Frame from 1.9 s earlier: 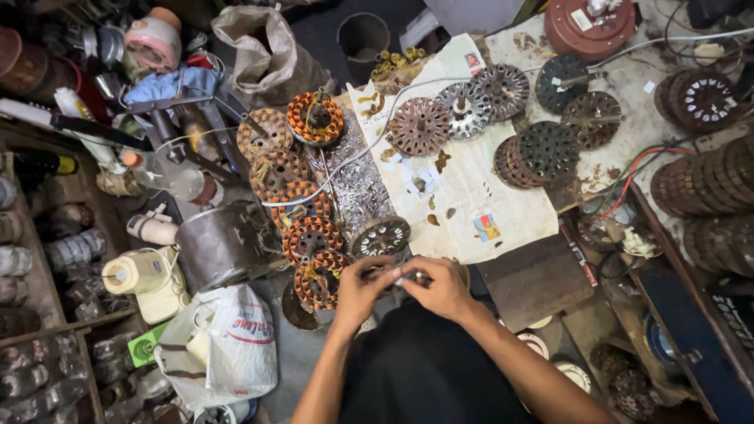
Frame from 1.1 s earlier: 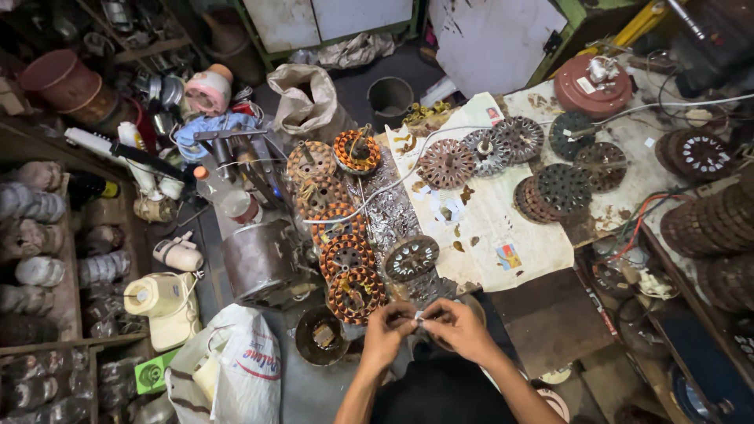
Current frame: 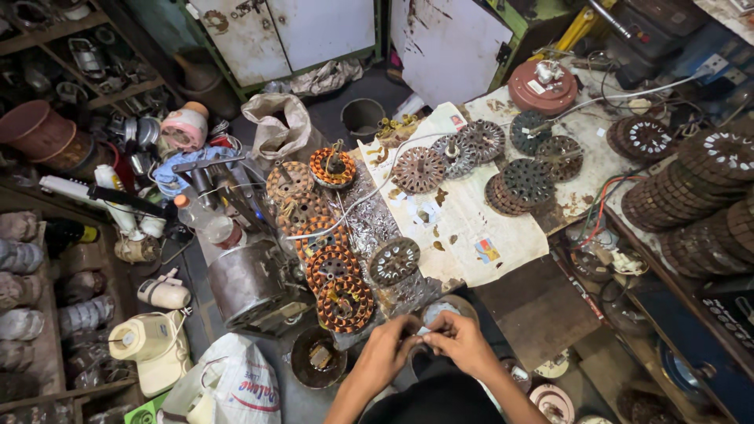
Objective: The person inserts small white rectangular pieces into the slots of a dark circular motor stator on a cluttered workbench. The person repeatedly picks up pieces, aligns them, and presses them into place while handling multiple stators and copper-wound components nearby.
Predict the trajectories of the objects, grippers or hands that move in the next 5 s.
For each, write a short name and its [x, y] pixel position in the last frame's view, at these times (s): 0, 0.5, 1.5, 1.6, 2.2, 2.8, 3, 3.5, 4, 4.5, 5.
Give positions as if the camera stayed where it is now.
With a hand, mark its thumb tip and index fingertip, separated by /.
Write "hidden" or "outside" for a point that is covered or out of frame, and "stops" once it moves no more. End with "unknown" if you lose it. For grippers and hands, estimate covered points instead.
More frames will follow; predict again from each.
tan slotted stator with shaft: [394, 261] [394, 261] [394, 251] [391, 249] [392, 251] [384, 248] [384, 251] [383, 249] [384, 244] [396, 262] [376, 256]
thin metal rod tool: hidden [431, 342] hidden hidden hidden [409, 238] [407, 239] [405, 238] hidden hidden hidden
small white insulation piece: [423, 332] [417, 341] [403, 247] [400, 243] hidden hidden hidden hidden hidden hidden hidden
left hand: [420, 337]/[416, 321] [414, 334]/[415, 334] [389, 234]/[383, 219] [386, 235]/[384, 226] [378, 240]/[380, 235] [372, 243]/[376, 237] [376, 243]/[377, 237] [378, 247]/[379, 236] [383, 243]/[377, 234] [394, 270]/[394, 257] [406, 290]/[398, 257]
right hand: [427, 335]/[428, 333] [425, 346]/[424, 334] [405, 251]/[409, 253] [403, 247]/[408, 248] [400, 256]/[408, 241] [397, 251]/[398, 227] [394, 254]/[393, 236] [393, 249]/[395, 235] [389, 247]/[389, 234] [385, 247]/[389, 254] [379, 239]/[389, 241]

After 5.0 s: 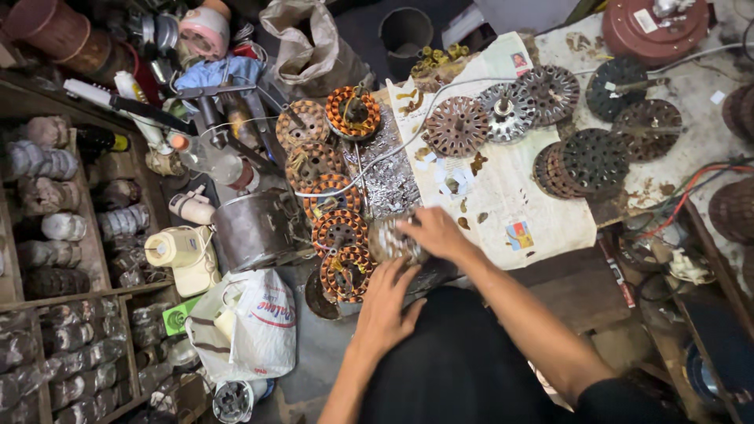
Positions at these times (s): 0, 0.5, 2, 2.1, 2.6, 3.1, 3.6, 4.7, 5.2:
tan slotted stator with shaft: [396, 240] [413, 125] [402, 124] stops
dark slotted stator with shaft: [617, 90] [617, 90] [617, 90] [617, 90] [617, 90] [617, 90] [617, 90] [605, 89] [619, 73]
thin metal rod tool: hidden hidden [475, 196] [478, 210] [478, 207] [460, 202] [452, 203] hidden hidden
left hand: [419, 303]/[416, 267] [406, 293]/[394, 269] [410, 285]/[406, 268] [409, 285]/[405, 269] [422, 284]/[420, 268] [421, 293]/[418, 277] [420, 302]/[418, 285] [414, 299]/[414, 284] [415, 294]/[415, 280]
right hand: [400, 226]/[413, 225] [413, 119]/[428, 117] [424, 189]/[420, 169] [429, 203]/[423, 184] [438, 196]/[432, 181] [430, 200]/[433, 177] [438, 209]/[440, 198] [636, 89]/[662, 84] [654, 58]/[654, 67]

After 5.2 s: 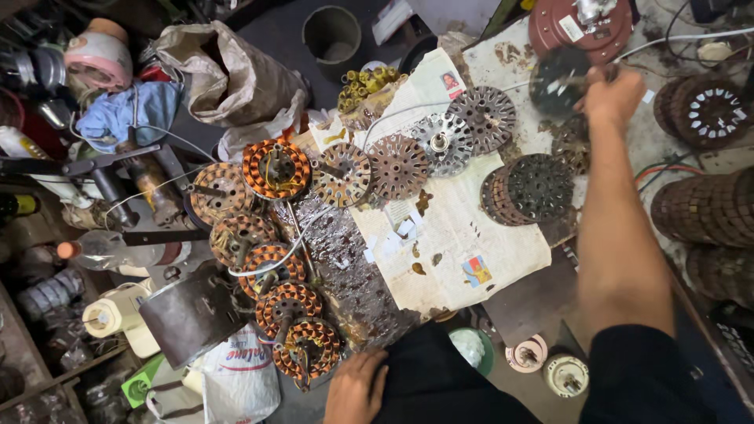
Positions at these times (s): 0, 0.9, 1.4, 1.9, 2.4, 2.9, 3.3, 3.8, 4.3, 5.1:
dark slotted stator with shaft: [560, 81] [443, 274] [445, 252] [464, 240] stops
thin metal rod tool: hidden [466, 235] [479, 244] [496, 276] [513, 307] [514, 340] [506, 364] [453, 416] outside outside
small white insulation piece: hidden hidden hidden hidden hidden hidden [371, 269] [395, 384] outside outside
left hand: [384, 369]/[382, 353] [447, 313]/[438, 291] [433, 257]/[430, 242] [400, 253]/[396, 241] [386, 251]/[380, 239] [383, 256]/[383, 246] [382, 265]/[377, 262] [389, 387]/[387, 380] outside outside
right hand: [593, 69]/[594, 77] [449, 242]/[447, 252] [463, 252]/[460, 237] [480, 239]/[479, 216] [507, 277]/[508, 266] [509, 308]/[502, 299] [516, 330]/[500, 317] [445, 411]/[442, 401] outside/[419, 423] outside

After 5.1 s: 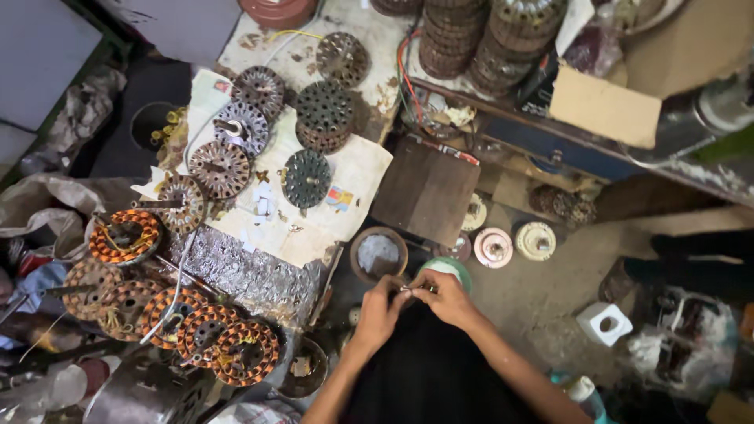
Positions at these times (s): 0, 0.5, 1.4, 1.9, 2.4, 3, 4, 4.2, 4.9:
dark slotted stator with shaft: [305, 178] [305, 178] [305, 178] [310, 182] [306, 187] [309, 189] [322, 171] stops
thin metal rod tool: [418, 289] [404, 266] [339, 192] [314, 170] hidden hidden [379, 190] [407, 223] [392, 230]
small white insulation piece: [404, 287] [389, 270] [322, 192] hidden hidden hidden hidden hidden hidden
left hand: [407, 292]/[402, 287] [387, 266]/[385, 269] [287, 189]/[270, 179] [304, 194]/[295, 181] [303, 199]/[293, 188] [302, 198]/[290, 185] [266, 199]/[256, 200] [268, 201]/[261, 204] [260, 201]/[254, 205]
right hand: [414, 291]/[416, 289] [395, 270]/[394, 263] [328, 194]/[334, 190] [306, 173]/[310, 169] [299, 181]/[294, 156] [304, 181]/[294, 164] [362, 200]/[363, 196] [391, 229]/[391, 226] [374, 204]/[371, 211]

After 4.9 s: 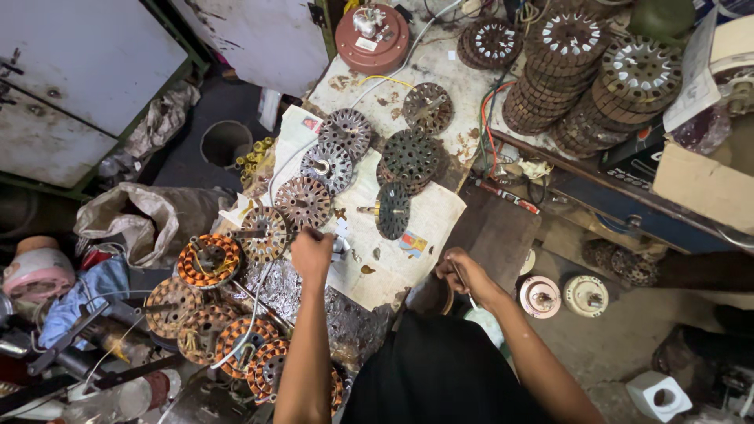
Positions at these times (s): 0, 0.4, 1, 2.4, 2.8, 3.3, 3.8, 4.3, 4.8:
dark slotted stator with shaft: [392, 210] [392, 210] [392, 210] [392, 210] [392, 210] [389, 236] [383, 243] [382, 248] [391, 239]
thin metal rod tool: [463, 284] [422, 272] [419, 277] [428, 274] [432, 238] [403, 230] [395, 229] [387, 228] [390, 210]
small white insulation piece: hidden [399, 274] [406, 280] [416, 277] [415, 239] [398, 239] [380, 239] hidden hidden
left hand: [329, 236]/[322, 239] [394, 279]/[392, 266] [402, 287]/[399, 268] [417, 276]/[415, 274] [390, 214]/[371, 203] [387, 251]/[380, 250] [381, 257]/[374, 254] [384, 259]/[376, 253] [336, 248]/[326, 244]
right hand: [448, 255]/[440, 260] [421, 280]/[415, 274] [414, 285]/[409, 277] [425, 280]/[424, 275] [427, 241]/[429, 232] [395, 235]/[397, 229] [381, 249]/[382, 217] [384, 247]/[377, 224] [400, 245]/[394, 212]

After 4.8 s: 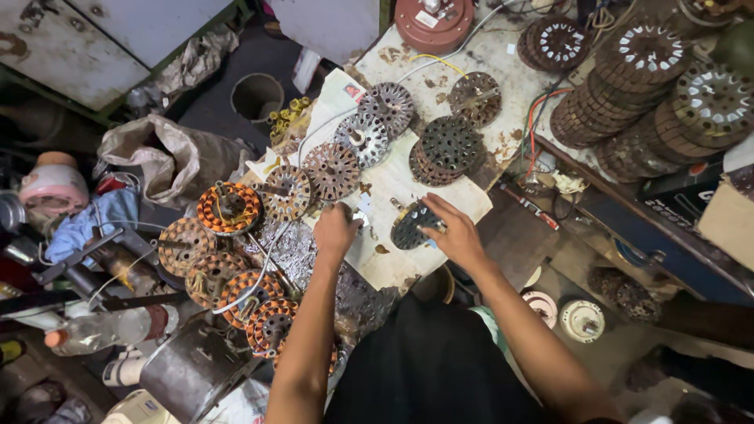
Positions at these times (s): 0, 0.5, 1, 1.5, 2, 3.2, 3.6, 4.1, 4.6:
dark slotted stator with shaft: [416, 224] [412, 226] [419, 185] [422, 189] [422, 189] [422, 189] [422, 189] [415, 190] [407, 194]
thin metal rod tool: [421, 194] [428, 179] [434, 162] [436, 248] [437, 264] [446, 266] [457, 225] [450, 208] [448, 214]
small white insulation piece: hidden hidden [352, 233] [409, 247] [427, 257] [431, 263] [429, 215] hidden hidden
left hand: [356, 222]/[347, 217] [356, 218]/[352, 218] [365, 237]/[361, 234] [412, 250]/[410, 244] [419, 263]/[421, 251] [431, 263]/[430, 261] [410, 215]/[391, 200] [405, 208]/[400, 208] [401, 211]/[397, 209]
right hand: [424, 232]/[426, 197] [423, 220]/[421, 202] [433, 170]/[430, 146] [427, 252]/[428, 253] [431, 270]/[430, 248] [436, 269]/[435, 262] [433, 218]/[437, 213] [414, 200]/[417, 194] [409, 205]/[412, 193]

